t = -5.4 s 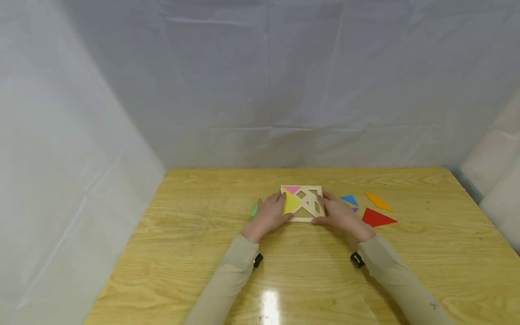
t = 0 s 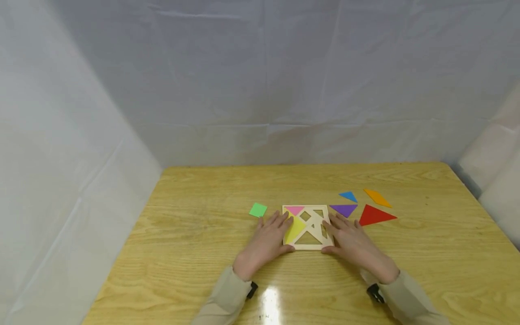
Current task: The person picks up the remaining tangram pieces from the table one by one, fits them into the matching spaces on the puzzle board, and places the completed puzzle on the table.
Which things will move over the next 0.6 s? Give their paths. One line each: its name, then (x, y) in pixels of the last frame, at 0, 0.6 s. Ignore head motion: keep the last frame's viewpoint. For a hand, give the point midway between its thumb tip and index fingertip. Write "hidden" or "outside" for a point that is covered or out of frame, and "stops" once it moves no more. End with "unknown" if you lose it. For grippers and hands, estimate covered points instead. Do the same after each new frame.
right hand: (314, 233) (339, 213)

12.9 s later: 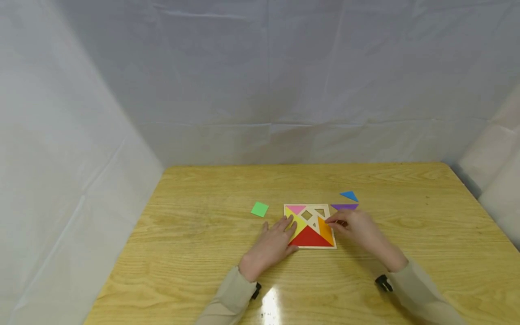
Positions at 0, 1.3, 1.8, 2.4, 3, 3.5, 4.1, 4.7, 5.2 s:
green square piece: (259, 209) (259, 209) (259, 209) (261, 209) (261, 210) (262, 209) (276, 206) (304, 210) (308, 213)
left hand: (289, 233) (287, 226) (256, 201) (253, 208) (255, 211) (255, 202) (271, 196) (297, 202) (302, 205)
right hand: (320, 222) (313, 241) stops

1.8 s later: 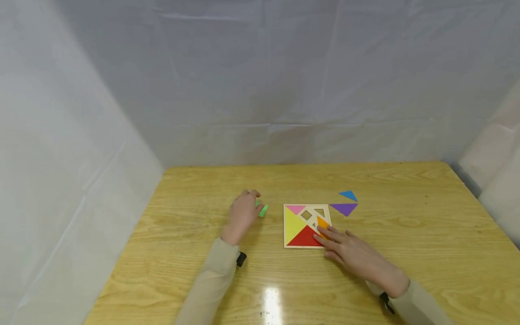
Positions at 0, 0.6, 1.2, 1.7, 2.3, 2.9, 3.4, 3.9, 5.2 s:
green square piece: (262, 209) (260, 209) (260, 209) (261, 209) (275, 205) (303, 210) (306, 213) stops
left hand: (255, 201) (253, 208) (254, 210) (255, 201) (270, 196) (296, 202) (301, 204) (301, 207) (298, 210)

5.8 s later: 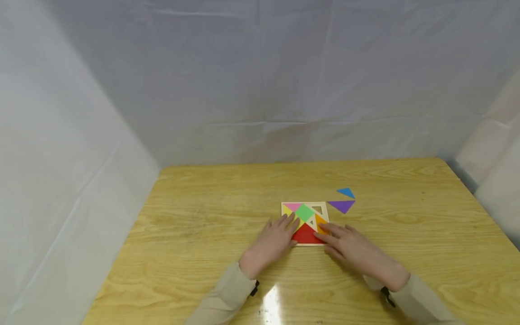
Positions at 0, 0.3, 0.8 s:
right hand: (312, 237) (317, 227) (337, 189)

